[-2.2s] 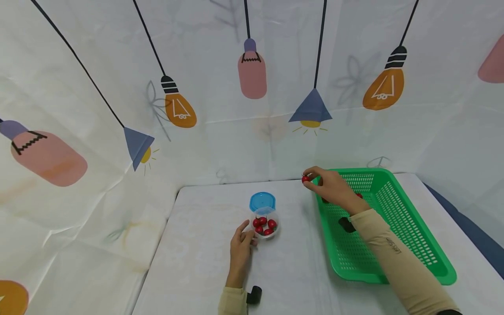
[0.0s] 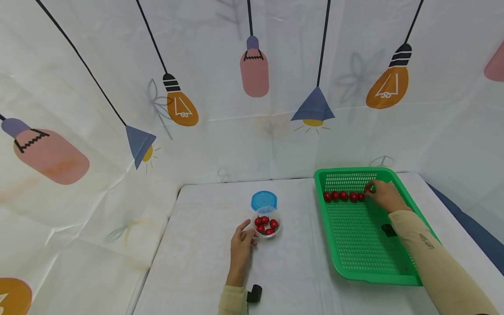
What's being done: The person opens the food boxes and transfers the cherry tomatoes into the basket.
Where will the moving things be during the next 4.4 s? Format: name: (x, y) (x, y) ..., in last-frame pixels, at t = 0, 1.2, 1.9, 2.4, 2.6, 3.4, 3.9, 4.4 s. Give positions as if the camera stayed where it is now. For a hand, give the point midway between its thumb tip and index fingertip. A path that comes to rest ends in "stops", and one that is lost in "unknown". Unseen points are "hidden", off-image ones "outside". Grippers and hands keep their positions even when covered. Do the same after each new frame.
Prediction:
right hand: (371, 192) (359, 189) (322, 183) (298, 184) (287, 189) (266, 208) (262, 219) (261, 222)

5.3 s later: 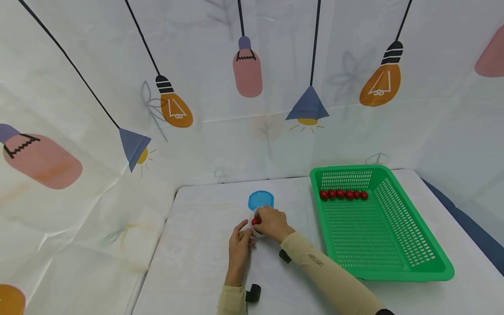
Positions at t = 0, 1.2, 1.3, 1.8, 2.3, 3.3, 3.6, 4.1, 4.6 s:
red cherry tomato: (255, 221) (255, 212) (255, 209) (265, 198) (285, 186) (324, 182) (328, 193) (327, 204) (327, 206)
right hand: (255, 227) (255, 216) (255, 213) (264, 200) (286, 188) (326, 185) (330, 197) (329, 207) (330, 209)

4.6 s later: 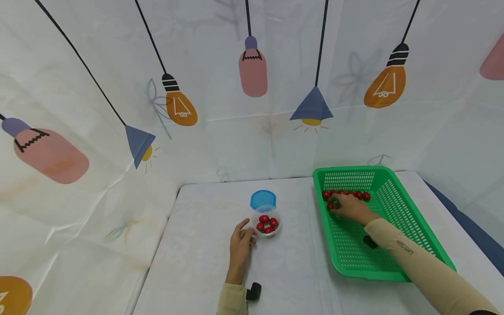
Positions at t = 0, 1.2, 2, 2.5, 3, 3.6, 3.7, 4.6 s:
right hand: (332, 210) (328, 188) (290, 186) (274, 195) (264, 217) (263, 227) stops

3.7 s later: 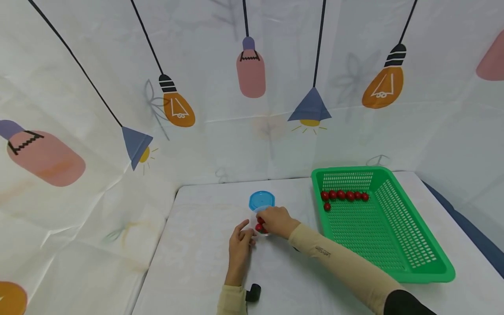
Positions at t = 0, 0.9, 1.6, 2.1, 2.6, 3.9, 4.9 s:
red cherry tomato: hidden hidden hidden (261, 217) (265, 211) (297, 190) (333, 190)
right hand: (261, 227) (260, 227) (259, 226) (260, 223) (262, 215) (297, 192) (335, 192)

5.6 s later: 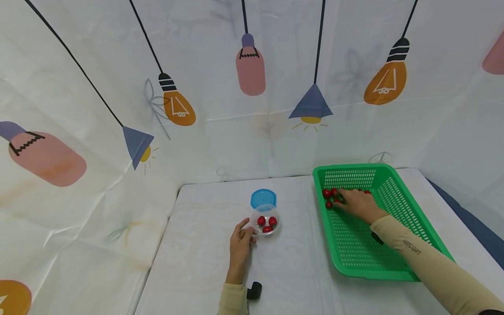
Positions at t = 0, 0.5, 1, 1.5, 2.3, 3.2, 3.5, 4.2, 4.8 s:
right hand: (340, 205) (340, 201) (328, 187) (309, 181) (268, 202) (260, 223) stops

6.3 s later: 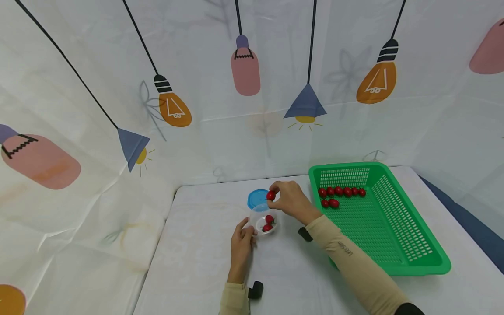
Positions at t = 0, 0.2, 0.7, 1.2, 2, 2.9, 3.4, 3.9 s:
red cherry tomato: (271, 195) (276, 193) (290, 184) (307, 177) (336, 179) (341, 195) (339, 200) (339, 201)
right hand: (270, 199) (275, 196) (289, 187) (308, 180) (338, 181) (344, 199) (344, 202) (345, 194)

